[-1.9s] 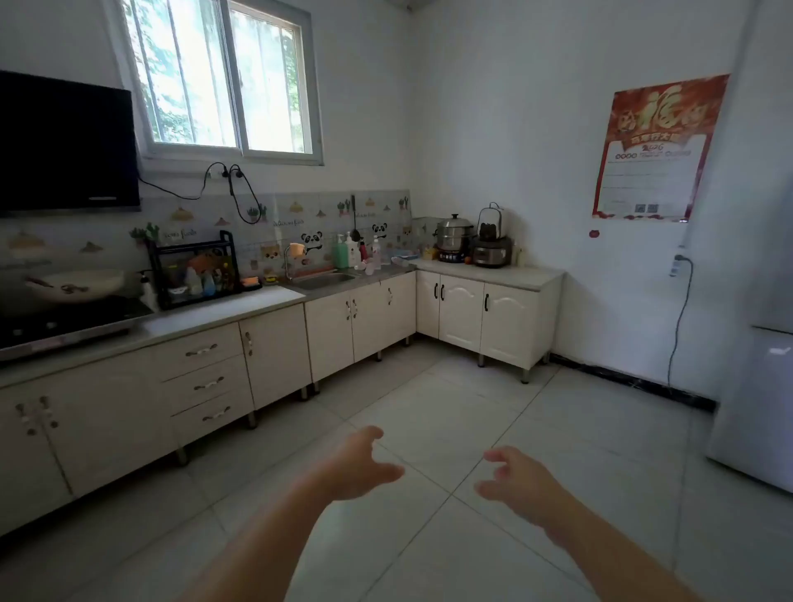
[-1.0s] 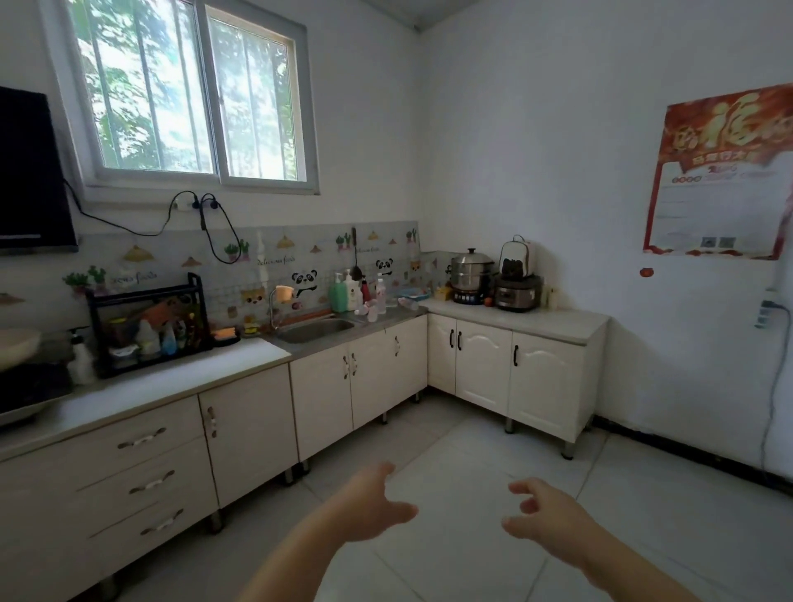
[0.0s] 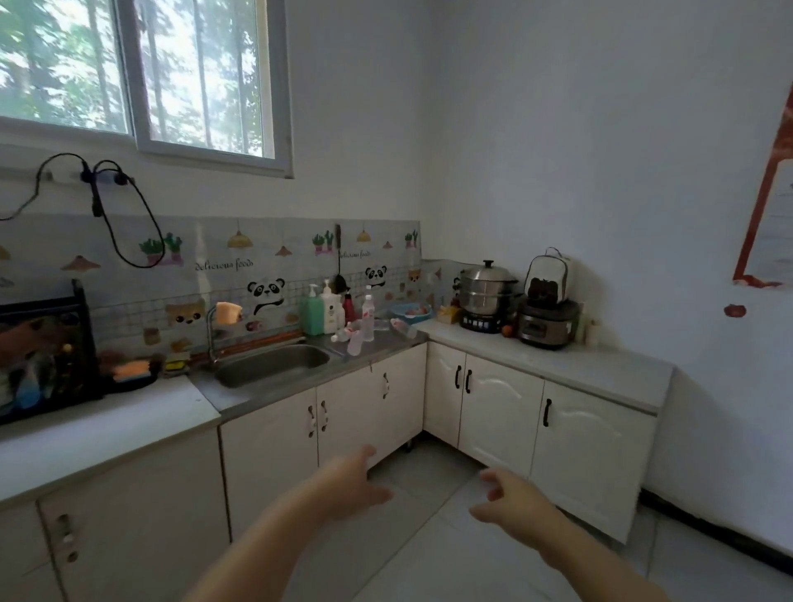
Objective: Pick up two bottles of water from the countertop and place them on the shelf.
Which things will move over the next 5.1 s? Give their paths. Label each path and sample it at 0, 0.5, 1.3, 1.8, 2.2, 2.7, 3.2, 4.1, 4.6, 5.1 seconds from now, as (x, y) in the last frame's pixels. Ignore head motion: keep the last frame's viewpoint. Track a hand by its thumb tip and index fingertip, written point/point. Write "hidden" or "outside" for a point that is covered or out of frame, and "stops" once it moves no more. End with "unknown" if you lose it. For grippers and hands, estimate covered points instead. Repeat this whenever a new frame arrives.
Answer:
cloudy water bottle with red label: (356, 343) (356, 343) (356, 343) (356, 343) (356, 343) (356, 343) (358, 337) (356, 338) (352, 323) (357, 288)
clear water bottle with red label: (404, 328) (404, 328) (404, 328) (404, 328) (404, 328) (404, 328) (401, 327) (404, 334) (405, 321) (389, 285)
left hand: (394, 487)/(374, 443) (378, 396)/(366, 378) (383, 330)/(376, 326) (377, 314)/(374, 310) (381, 311)/(374, 309) (375, 319)/(369, 319) (367, 333)/(353, 332) (364, 332)/(352, 331) (361, 321)/(349, 316) (364, 287)/(350, 280)
right hand: (466, 507)/(474, 474) (419, 404)/(427, 392) (405, 332)/(410, 328) (400, 316)/(404, 314) (399, 310)/(401, 309) (396, 317)/(396, 317) (399, 325)/(400, 323) (399, 331)/(405, 333) (401, 320)/(404, 318) (387, 286)/(391, 279)

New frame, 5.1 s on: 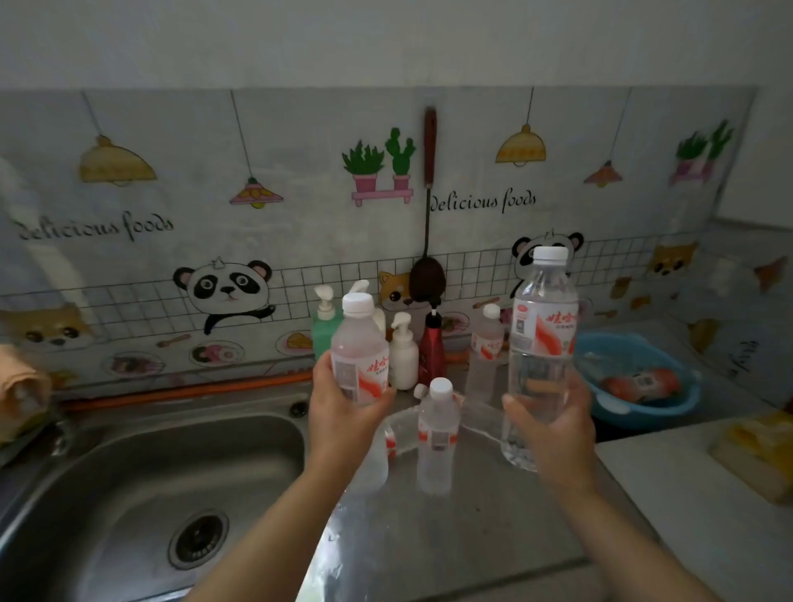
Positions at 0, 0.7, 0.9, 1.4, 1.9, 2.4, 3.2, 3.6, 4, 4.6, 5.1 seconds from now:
cloudy water bottle with red label: (361, 391) (1, 443) outside hidden hidden outside outside outside outside outside outside
clear water bottle with red label: (540, 360) (263, 355) (34, 416) outside outside outside outside outside outside outside outside
left hand: (394, 389)/(349, 345) (50, 419)/outside outside unknown
right hand: (506, 399)/(541, 366) (186, 443)/(240, 354) outside outside outside outside outside outside outside outside outside

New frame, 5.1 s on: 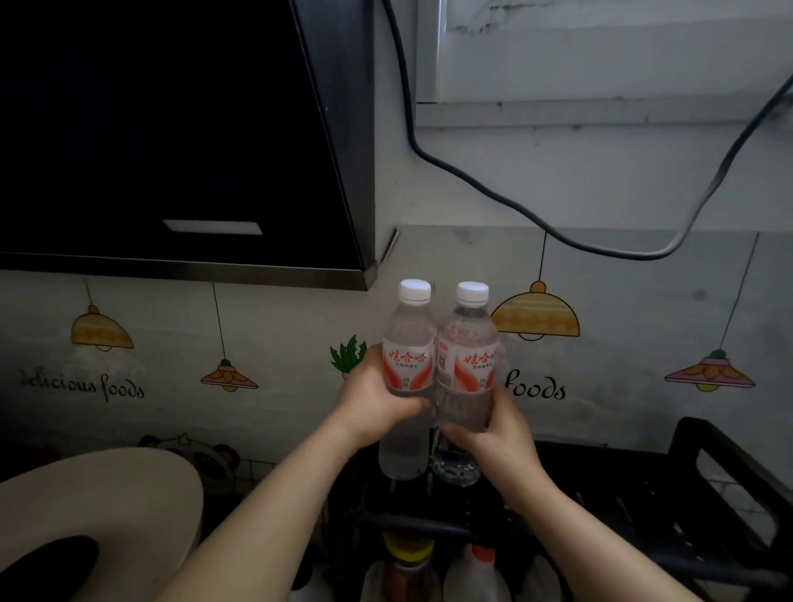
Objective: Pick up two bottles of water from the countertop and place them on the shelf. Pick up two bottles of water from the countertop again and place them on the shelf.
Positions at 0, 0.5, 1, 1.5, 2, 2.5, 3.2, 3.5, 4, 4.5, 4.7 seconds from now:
left hand: (431, 401)/(410, 351) (431, 403)/(403, 349) (421, 439)/(390, 355) outside/(555, 581) outside unknown
right hand: (439, 423)/(463, 383) (435, 425)/(460, 380) (481, 462)/(503, 400) outside unknown

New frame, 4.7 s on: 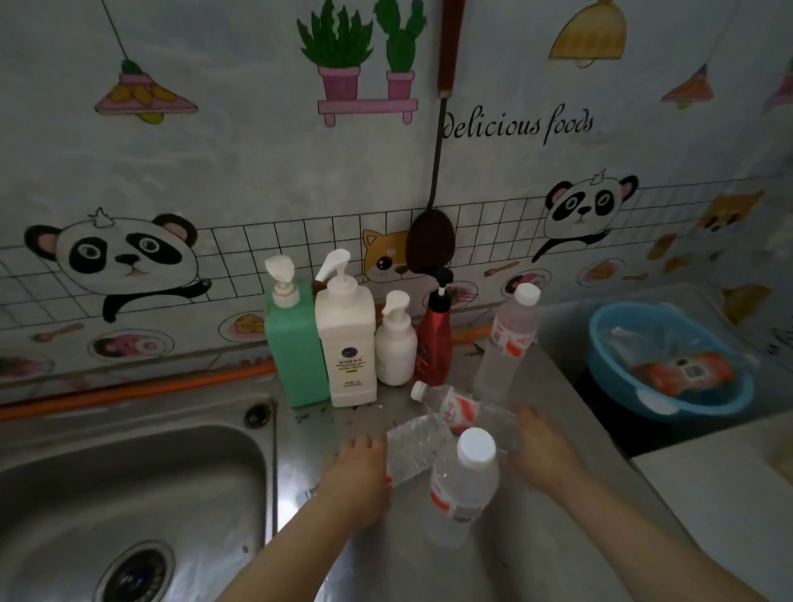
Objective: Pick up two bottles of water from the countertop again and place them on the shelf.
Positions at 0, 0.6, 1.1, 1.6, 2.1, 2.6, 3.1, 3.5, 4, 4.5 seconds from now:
clear water bottle with red label: (392, 457) (368, 473) (344, 490) (345, 481) (334, 463) (320, 380) (214, 290) outside hidden hidden
clear water bottle with red label: (477, 418) (482, 420) (486, 420) (487, 420) (479, 410) (496, 346) (422, 232) outside hidden hidden
left hand: (389, 483)/(383, 429) (363, 473)/(378, 423) (332, 466)/(366, 440) (382, 460)/(305, 426) (364, 475)/(305, 418) (365, 408)/(259, 339) (262, 316)/(58, 206) unknown
right hand: (499, 446)/(503, 419) (487, 440)/(495, 395) (477, 440)/(487, 384) (474, 434)/(483, 389) (469, 438)/(484, 395) (483, 398)/(499, 337) (376, 304)/(410, 210) outside unknown

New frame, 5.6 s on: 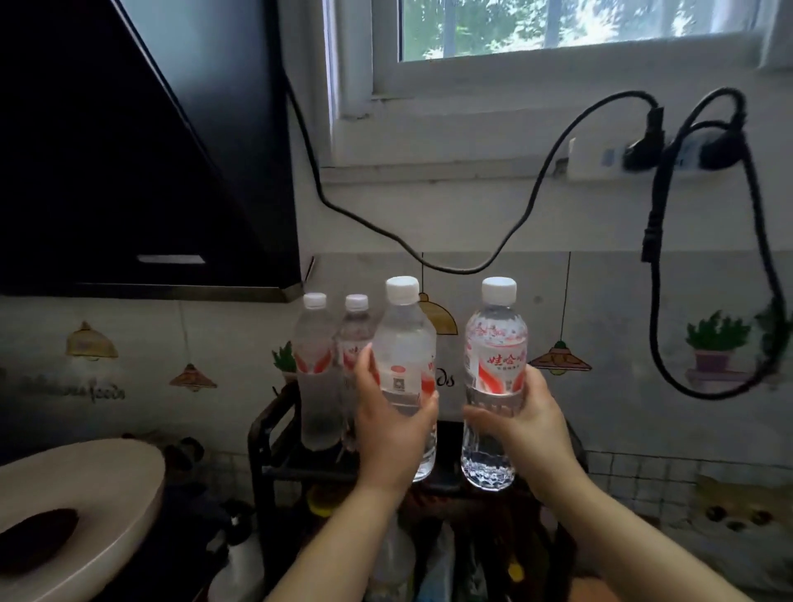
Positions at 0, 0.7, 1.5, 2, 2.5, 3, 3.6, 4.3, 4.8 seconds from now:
clear water bottle with red label: (404, 380) (421, 378) (411, 377) (413, 378) (409, 380) (413, 380) (415, 382) (411, 381) (404, 378)
clear water bottle with red label: (493, 384) (473, 372) (465, 370) (468, 372) (467, 373) (463, 372) (464, 374) (457, 374) (447, 371)
left hand: (439, 397)/(382, 339) (446, 391)/(397, 350) (439, 393)/(382, 352) (439, 392)/(387, 355) (428, 420)/(392, 384) (435, 396)/(393, 377) (435, 398)/(394, 372) (432, 409)/(382, 378) (426, 410)/(374, 375)
right hand: (463, 407)/(495, 361) (439, 399)/(466, 369) (439, 398)/(464, 366) (438, 398)/(463, 368) (439, 399)/(462, 369) (439, 401)/(459, 371) (437, 403)/(457, 370) (438, 405)/(456, 373) (428, 407)/(448, 372)

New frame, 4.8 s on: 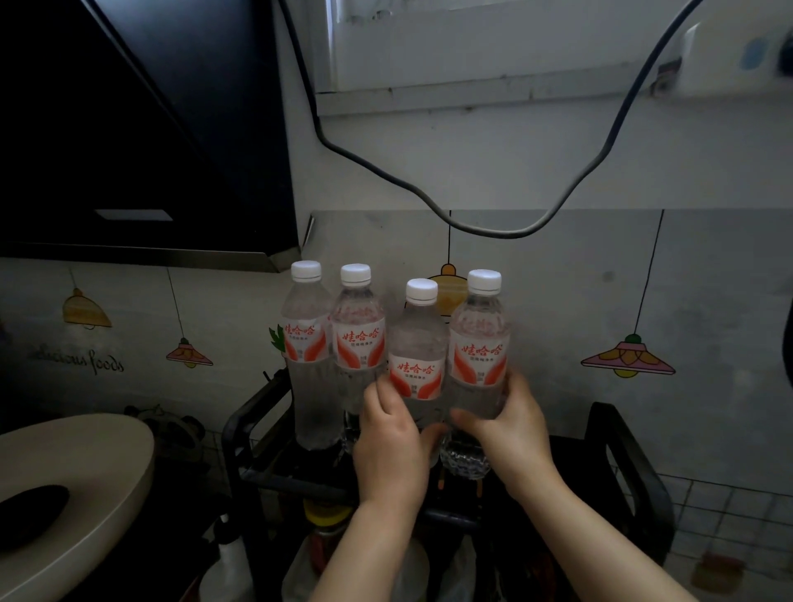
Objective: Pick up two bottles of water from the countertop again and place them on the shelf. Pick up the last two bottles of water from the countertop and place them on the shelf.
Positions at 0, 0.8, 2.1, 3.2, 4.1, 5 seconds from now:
clear water bottle with red label: (418, 376) (418, 380) (415, 443) hidden hidden hidden
clear water bottle with red label: (476, 374) (478, 379) (488, 443) hidden hidden hidden
left hand: (446, 416)/(382, 367) (441, 447)/(388, 366) outside unknown
right hand: (448, 413)/(477, 368) (447, 425)/(477, 376) outside unknown

